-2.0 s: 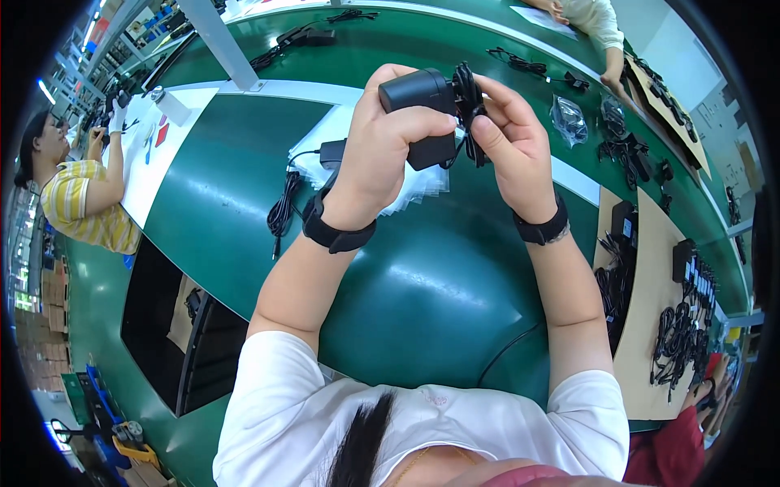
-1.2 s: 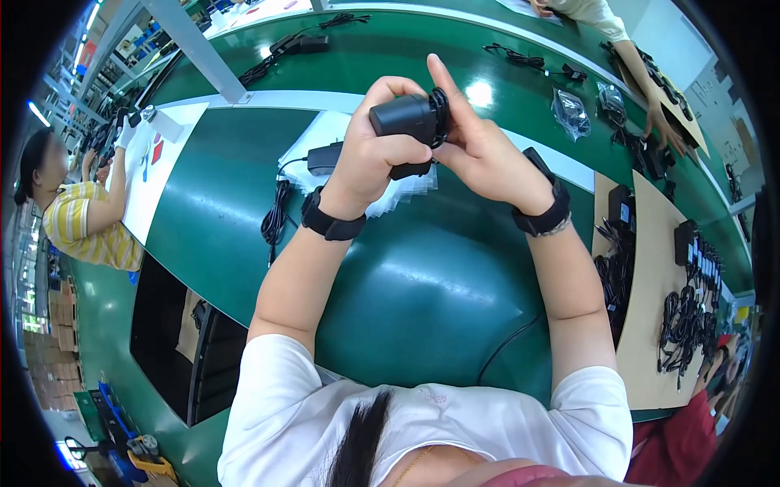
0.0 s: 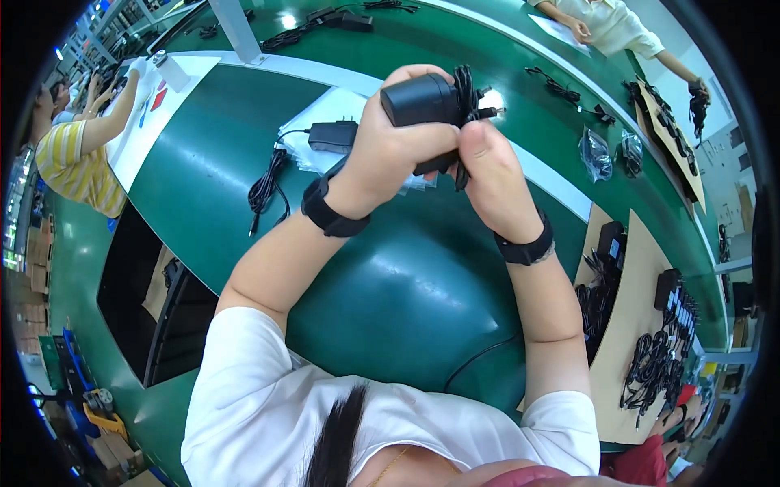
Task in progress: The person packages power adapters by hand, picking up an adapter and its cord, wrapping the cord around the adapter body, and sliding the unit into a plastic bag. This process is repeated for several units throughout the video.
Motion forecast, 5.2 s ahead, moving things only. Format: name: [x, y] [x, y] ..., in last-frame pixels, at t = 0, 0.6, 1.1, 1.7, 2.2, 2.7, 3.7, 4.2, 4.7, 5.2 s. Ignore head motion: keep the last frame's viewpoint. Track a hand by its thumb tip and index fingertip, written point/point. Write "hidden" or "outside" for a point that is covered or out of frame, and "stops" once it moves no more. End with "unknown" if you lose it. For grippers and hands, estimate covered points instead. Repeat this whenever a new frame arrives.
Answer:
black power adapter with cord: [427, 113] [635, 113] [669, 148] [473, 104] [448, 121] [444, 151] [448, 75] [460, 90] [447, 75] [444, 93]
clear plastic bag: hidden [405, 153] [389, 152] [423, 178] [420, 157] [441, 118] [435, 61] [469, 83] [455, 84] [456, 98]
left hand: [453, 125]/[436, 77] [402, 179]/[386, 154] [384, 139]/[373, 146] [457, 169]/[427, 163] [416, 107]/[408, 122] [460, 137]/[450, 134] [526, 140]/[513, 129] [464, 75]/[460, 62] [479, 99]/[476, 75] [456, 97]/[466, 87]
right hand: [498, 107]/[444, 108] [675, 117]/[632, 97] [714, 152]/[671, 122] [495, 97]/[474, 103] [452, 128]/[466, 116] [439, 154]/[451, 148] [470, 103]/[483, 61] [469, 96]/[467, 72] [474, 96]/[476, 68] [480, 100]/[467, 82]

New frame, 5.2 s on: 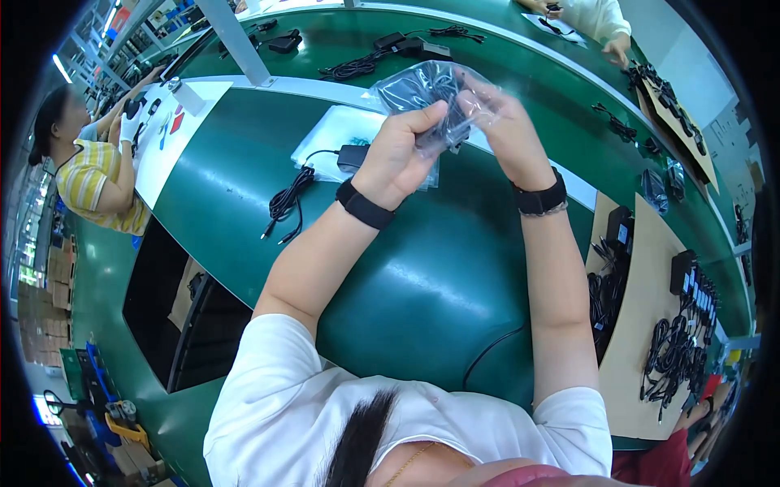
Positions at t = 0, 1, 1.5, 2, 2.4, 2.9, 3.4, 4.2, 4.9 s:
black power adapter with cord: [427, 100] [401, 88] [428, 103] [451, 137] [454, 154] [447, 138] [442, 135] [440, 125] [444, 125]
clear plastic bag: [439, 103] [427, 70] [448, 92] [461, 116] [464, 132] [457, 100] [451, 97] [437, 91] [439, 107]
left hand: [436, 102]/[446, 92] [401, 78]/[424, 64] [450, 112]/[451, 88] [454, 122]/[425, 74] [452, 118]/[450, 116] [432, 98]/[422, 112] [428, 92]/[424, 96] [425, 87]/[431, 82] [414, 79]/[403, 82]
right hand: [459, 102]/[448, 87] [490, 94]/[506, 47] [476, 88]/[468, 79] [489, 98]/[486, 83] [474, 90]/[471, 89] [457, 109]/[444, 93] [463, 89]/[451, 95] [462, 95]/[450, 101] [475, 87]/[446, 78]

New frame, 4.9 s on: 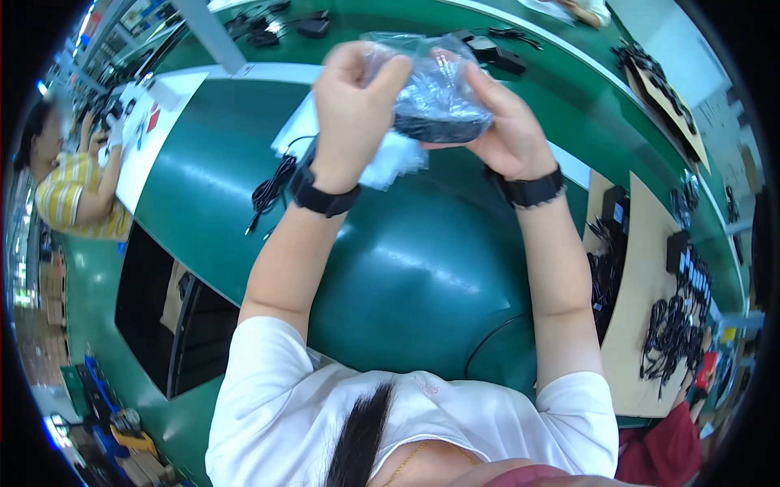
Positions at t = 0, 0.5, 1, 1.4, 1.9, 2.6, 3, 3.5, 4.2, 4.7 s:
black power adapter with cord: [439, 107] [576, 87] [612, 131] stops
clear plastic bag: [433, 88] [573, 85] [612, 131] stops
black power adapter with cord: [481, 49] [481, 49] [489, 50] [466, 38] [547, 13] [261, 55] [121, 118] [117, 121] [217, 91] [246, 26]
black power adapter with cord: [508, 61] [508, 61] [508, 61] [508, 61] [508, 61] [518, 110] [601, 134] [679, 243] hidden hidden
left hand: [405, 59]/[392, 62] [298, 21]/[301, 18] [145, 97]/[185, 57] [229, 46]/[250, 28] [394, 39]/[416, 47] [218, 57]/[249, 22] [90, 153]/[144, 81] [89, 154]/[124, 86] [191, 93]/[260, 36] [171, 42]/outside
right hand: [473, 66]/[439, 57] [571, 90]/[572, 78] [491, 56]/[501, 59] [514, 23]/[516, 36] outside [503, 112]/[518, 100] [681, 68]/[664, 67] [681, 246]/[690, 247] [662, 207]/[686, 173] [426, 160]/[402, 103]

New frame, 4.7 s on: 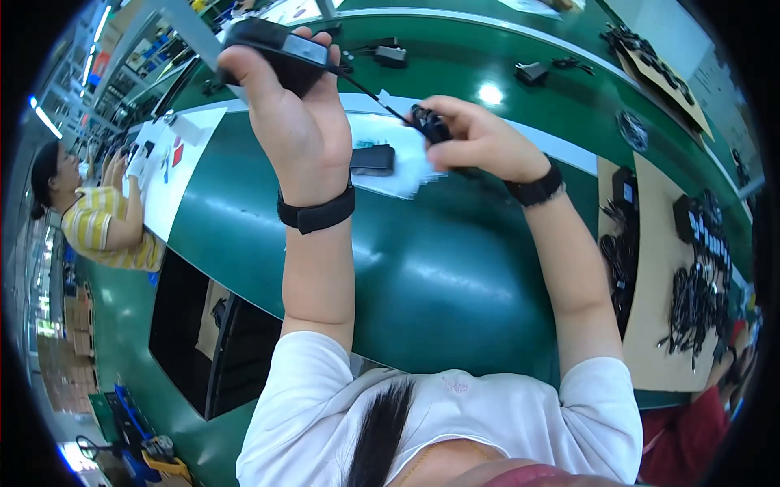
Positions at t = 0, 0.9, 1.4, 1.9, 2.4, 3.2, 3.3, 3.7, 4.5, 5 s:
black power adapter with cord: [278, 57] [434, 118] [383, 87] [402, 107] [406, 114] [570, 70] [571, 72] [577, 79] [492, 84] [476, 89]
clear plastic bag: hidden hidden hidden hidden hidden [398, 134] [398, 134] [399, 151] [436, 135] [456, 147]
left hand: [222, 70]/[274, 33] [463, 120]/[439, 101] [430, 93]/[389, 66] [443, 108]/[415, 89] [443, 112]/[412, 94] [410, 162]/[399, 161] [408, 160]/[395, 161] [399, 144]/[388, 150] [432, 136]/[410, 136] [434, 130]/[426, 125]
right hand: [437, 156]/[411, 112] [456, 130]/[450, 94] [469, 103]/[455, 76] [466, 98]/[445, 102] [466, 103]/[428, 97] [591, 55]/[577, 29] unknown

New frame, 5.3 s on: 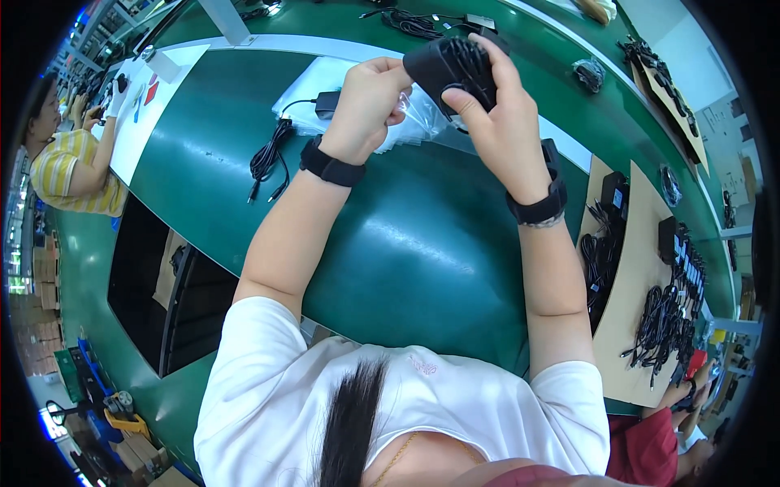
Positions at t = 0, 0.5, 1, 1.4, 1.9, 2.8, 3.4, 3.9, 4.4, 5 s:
black power adapter with cord: [448, 73] [467, 72] [507, 55] [455, 73] [461, 107] [439, 64] [441, 60] [415, 64] [401, 73] [368, 57]
clear plastic bag: [420, 116] [428, 27] [462, 84] [435, 100] [425, 64] [424, 53] [434, 53] [435, 74] [438, 83] [408, 45]
left hand: [413, 70]/[414, 76] [426, 59]/[424, 56] [448, 83]/[438, 77] [407, 47]/[404, 54] [462, 91]/[457, 87] [493, 150]/[498, 156] [470, 95]/[437, 41] [414, 36]/[427, 37] [421, 61]/[430, 58] [369, 34]/[389, 29]
right hand: [450, 92]/[474, 41] [463, 76]/[485, 47] [541, 57]/[512, 41] [461, 91]/[480, 40] [439, 107]/[439, 82] [455, 65]/[439, 50] [428, 67]/[429, 45] [422, 73]/[426, 46] [430, 79]/[431, 48] [484, 62]/[472, 24]

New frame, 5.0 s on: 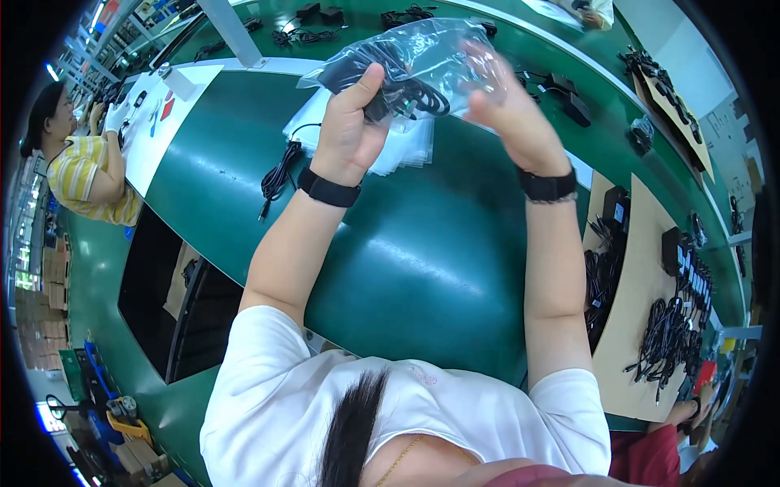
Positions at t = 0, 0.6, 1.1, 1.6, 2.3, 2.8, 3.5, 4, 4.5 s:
black power adapter with cord: [372, 83] [371, 81] [424, 88] [431, 114] [423, 112] [421, 110] [482, 75] stops
clear plastic bag: [408, 71] [420, 60] [471, 68] [446, 73] [434, 88] [425, 102] [482, 75] stops
black power adapter with cord: [558, 85] [558, 85] [558, 85] [558, 85] [558, 85] [558, 85] [558, 85] [595, 110] [548, 38]
left hand: [367, 64]/[386, 58] [374, 69]/[386, 55] [436, 93]/[431, 74] [417, 83]/[420, 91] [394, 66]/[405, 77] [380, 71]/[376, 65] [178, 75]/[177, 62] [153, 100]/[166, 75] [346, 53]/[370, 51]
right hand: [472, 88]/[464, 49] [486, 105]/[451, 51] [480, 73]/[462, 78] [452, 84]/[437, 89] [443, 94]/[432, 88] [438, 93]/[424, 68] [461, 68]/[467, 53] [562, 97]/[567, 103] outside

